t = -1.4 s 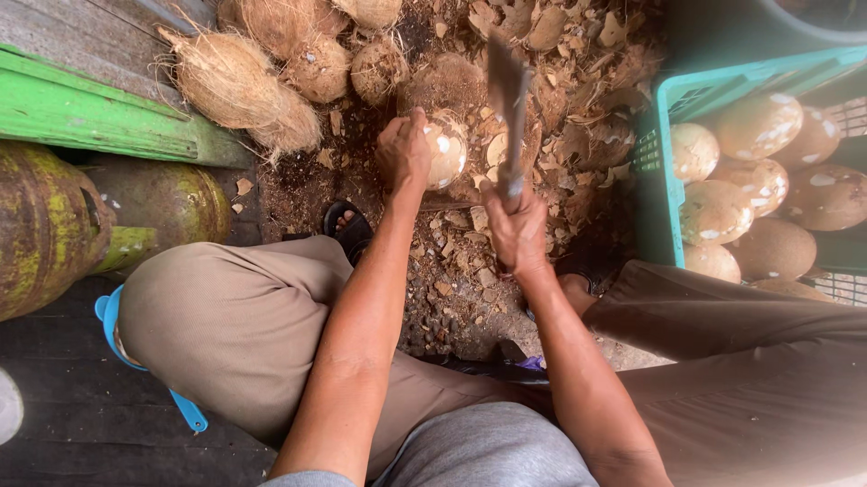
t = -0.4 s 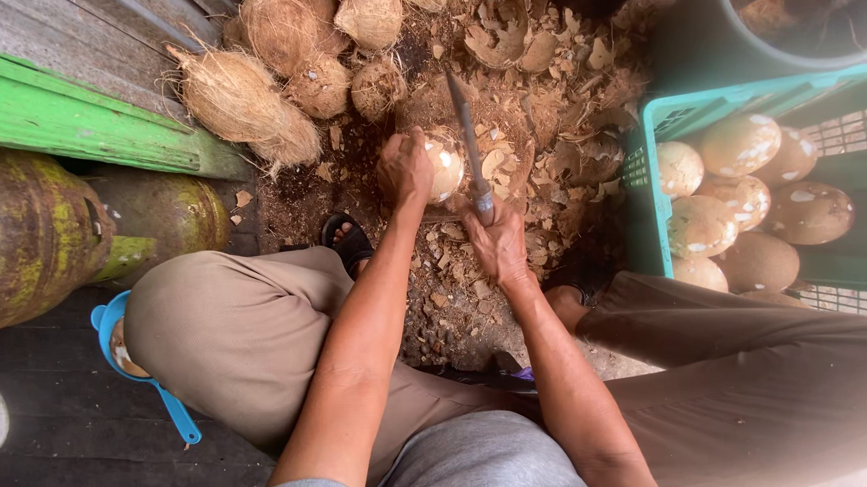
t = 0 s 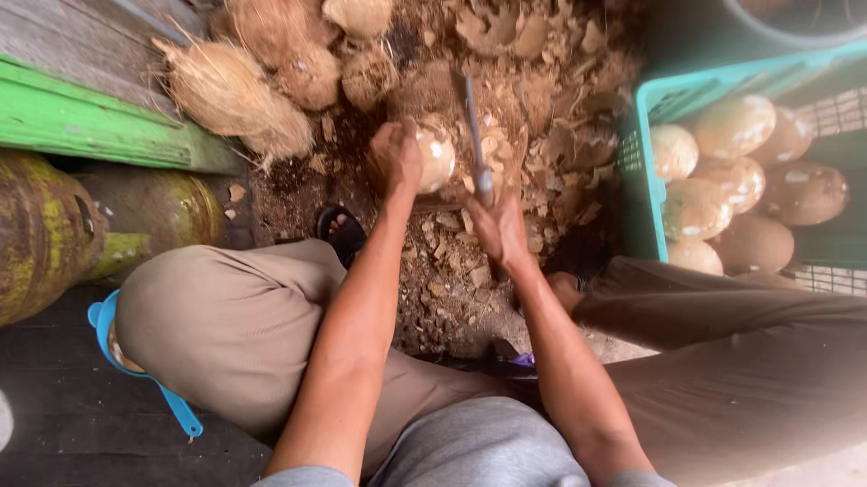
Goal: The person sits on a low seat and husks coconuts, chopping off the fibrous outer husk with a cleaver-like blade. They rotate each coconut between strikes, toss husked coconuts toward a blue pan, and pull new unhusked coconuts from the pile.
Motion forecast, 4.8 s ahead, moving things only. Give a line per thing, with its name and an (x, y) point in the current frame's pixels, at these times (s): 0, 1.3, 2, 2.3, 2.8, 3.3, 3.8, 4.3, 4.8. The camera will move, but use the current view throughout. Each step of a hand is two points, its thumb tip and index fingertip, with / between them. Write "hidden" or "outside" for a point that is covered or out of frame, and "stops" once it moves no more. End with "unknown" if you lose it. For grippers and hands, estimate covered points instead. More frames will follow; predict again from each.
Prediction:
cleaver with wooden handle: (480, 156) (502, 160) (445, 179) (481, 167) (444, 180) (464, 181) (478, 155) (492, 154) (453, 177)
left hand: (406, 116)/(413, 138) (419, 124)/(400, 117) (408, 122)/(401, 137) (402, 125)/(390, 136) (404, 123)/(397, 136) (406, 127)/(395, 135) (396, 121)/(379, 141) (404, 118)/(370, 138) (404, 118)/(382, 142)
right hand: (466, 191)/(482, 215) (478, 198)/(486, 216) (458, 212)/(461, 229) (466, 205)/(478, 227) (460, 209)/(467, 228) (464, 214)/(469, 235) (471, 201)/(478, 218) (475, 201)/(480, 215) (465, 205)/(467, 217)

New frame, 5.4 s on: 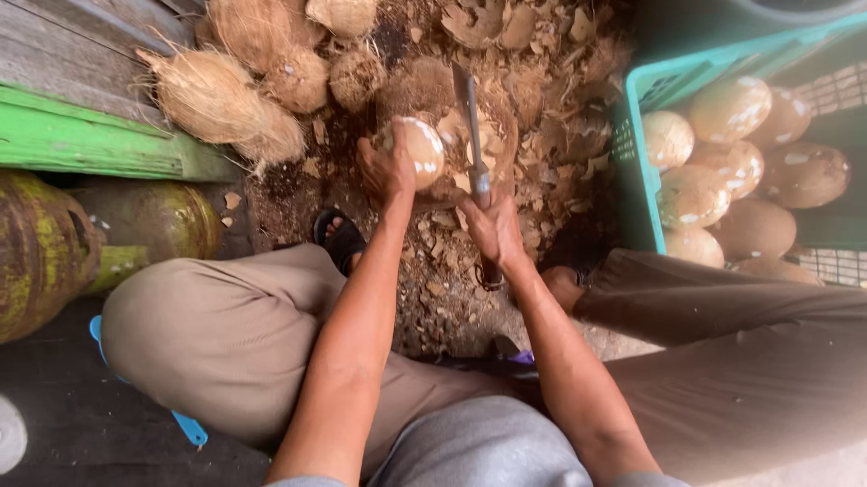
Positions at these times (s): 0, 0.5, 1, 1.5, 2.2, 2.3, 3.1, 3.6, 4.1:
cleaver with wooden handle: (477, 152) (465, 170) (475, 160) (469, 154) (463, 171) (462, 176) (473, 161) (490, 156) (494, 157)
left hand: (399, 120)/(365, 134) (416, 128)/(374, 133) (409, 127)/(392, 131) (400, 118)/(398, 138) (395, 118)/(397, 139) (397, 114)/(400, 136) (415, 119)/(404, 128) (419, 130)/(406, 124) (415, 126)/(408, 134)
right hand: (461, 201)/(471, 222) (463, 206)/(473, 209) (460, 201)/(469, 207) (459, 198)/(466, 211) (455, 204)/(459, 219) (451, 207)/(450, 207) (463, 198)/(470, 216) (467, 198)/(474, 219) (475, 198)/(484, 217)

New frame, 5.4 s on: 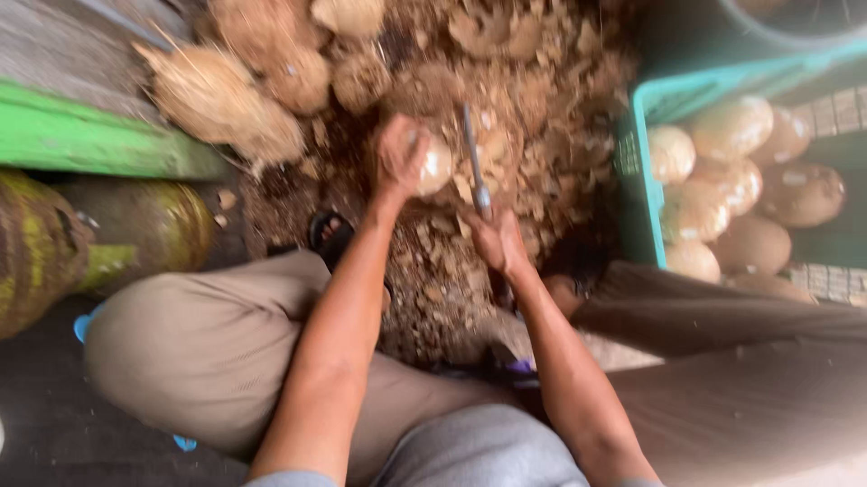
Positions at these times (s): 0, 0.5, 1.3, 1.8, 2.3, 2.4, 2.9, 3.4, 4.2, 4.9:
cleaver with wooden handle: (477, 172) (471, 170) (496, 149) (480, 160) (483, 167) (503, 152) (499, 156) (476, 168) (492, 140) (494, 149)
left hand: (426, 128)/(416, 132) (426, 125)/(417, 134) (421, 116)/(416, 132) (419, 113)/(411, 135) (420, 117)/(408, 136) (421, 121)/(408, 139) (421, 118)/(410, 141) (434, 126)/(390, 112) (415, 115)/(411, 129) (422, 131)/(412, 123)
right hand: (465, 208)/(475, 217) (464, 209)/(478, 232) (479, 192)/(487, 206) (466, 200)/(475, 219) (469, 207)/(471, 224) (475, 197)/(477, 215) (467, 200)/(473, 218) (465, 211)/(471, 218) (470, 194)/(472, 205) (476, 202)/(482, 217)

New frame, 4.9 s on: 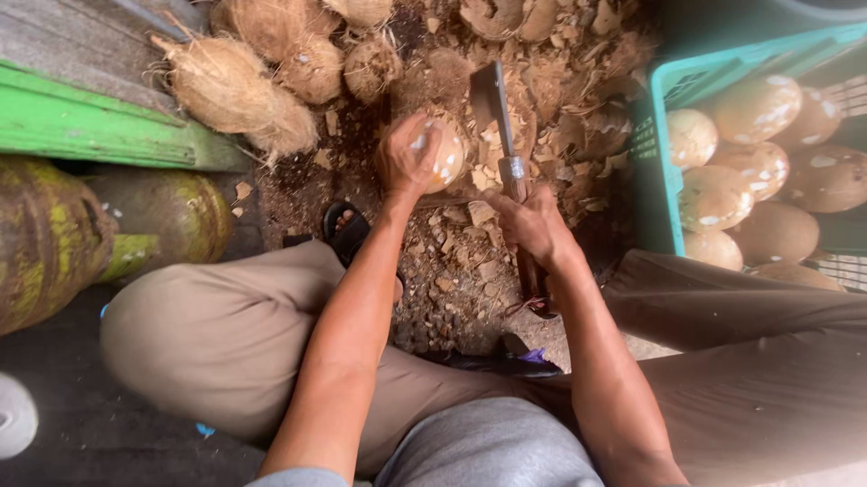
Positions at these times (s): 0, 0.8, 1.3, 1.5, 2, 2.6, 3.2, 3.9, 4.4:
cleaver with wooden handle: (507, 142) (491, 163) (515, 135) (483, 148) (471, 171) (480, 150) (540, 132) (486, 146) (521, 140)
shelled tan coconut with white spots: (431, 153) (430, 155) (422, 153) (417, 149) (427, 153) (420, 146) (406, 150) (422, 148) (409, 156)
left hand: (435, 125)/(424, 118) (440, 127)/(432, 128) (423, 113)/(415, 132) (407, 107)/(405, 131) (420, 108)/(418, 134) (438, 136)/(398, 114) (406, 130)/(391, 123) (419, 107)/(411, 123) (404, 125)/(398, 125)
right hand: (488, 197)/(495, 212) (468, 205)/(472, 217) (494, 185)/(498, 207) (476, 193)/(486, 211) (466, 200)/(471, 219) (469, 197)/(479, 214) (513, 172)/(519, 194) (469, 189)/(480, 212) (502, 180)/(510, 201)

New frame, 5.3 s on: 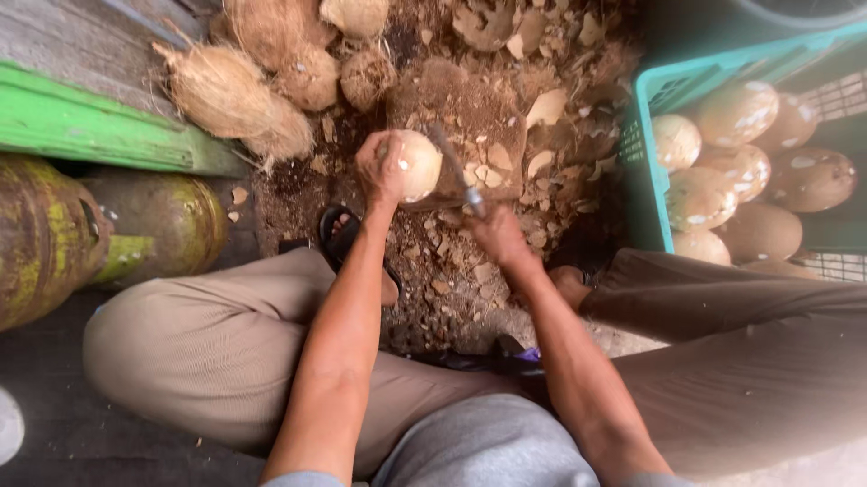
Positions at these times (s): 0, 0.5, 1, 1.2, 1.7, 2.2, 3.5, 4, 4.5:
cleaver with wooden handle: (461, 179) (458, 163) (477, 152) (478, 152) (464, 197) (451, 170) (510, 241) (504, 231) (496, 229)
shelled tan coconut with white spots: (408, 165) (409, 164) (400, 170) (392, 178) (485, 144) (732, 249) (764, 199) stops
large pale fibrous coconut: (221, 89) (221, 89) (221, 89) (221, 89) (221, 89) (221, 89) (221, 89) (221, 89) (226, 111)
round brown fibrous coconut: (267, 26) (267, 26) (267, 26) (267, 26) (267, 26) (267, 26) (268, 48) (331, 143) (331, 145)
left hand: (398, 125)/(401, 127) (398, 130)/(400, 135) (404, 154)/(392, 147) (391, 167)/(379, 146) (503, 144)/(487, 108) (764, 219)/(737, 160) (318, 80)/(242, 33) (359, 205)/(355, 137) (255, 185)/(221, 93)
right hand: (465, 207)/(474, 224) (462, 201)/(470, 222) (473, 198)/(474, 209) (473, 195)/(475, 206) (448, 211)/(461, 225) (444, 210)/(450, 224) (496, 281)/(500, 300) (489, 274)/(490, 289) (480, 268)/(488, 287)

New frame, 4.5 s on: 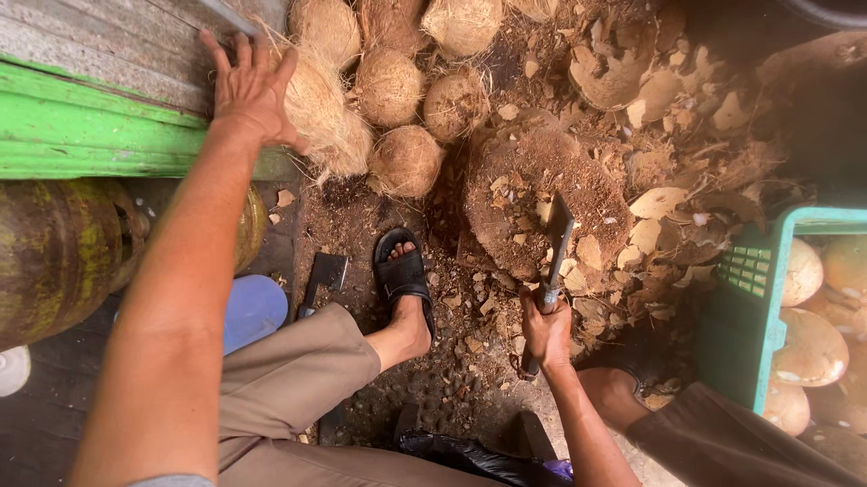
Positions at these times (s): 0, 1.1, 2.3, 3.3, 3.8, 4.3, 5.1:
cleaver with wooden handle: (557, 257) (559, 199) (564, 191) (598, 196) (589, 209) (607, 196) (567, 204)
large pale fibrous coconut: (301, 97) (488, 199) (492, 203) (554, 214) (576, 235) (590, 247) (566, 229)
left hand: (308, 152)/(291, 40) (482, 138)/(433, 66) (490, 166)/(459, 86) (520, 132)/(475, 113) (527, 143)/(487, 127) (527, 151)/(490, 130) (505, 158)/(484, 143)
right hand: (527, 294)/(532, 318) (544, 249)/(555, 249) (549, 235)/(547, 236) (567, 245)/(570, 250) (567, 248)/(560, 264) (571, 240)/(572, 274) (544, 259)/(546, 265)

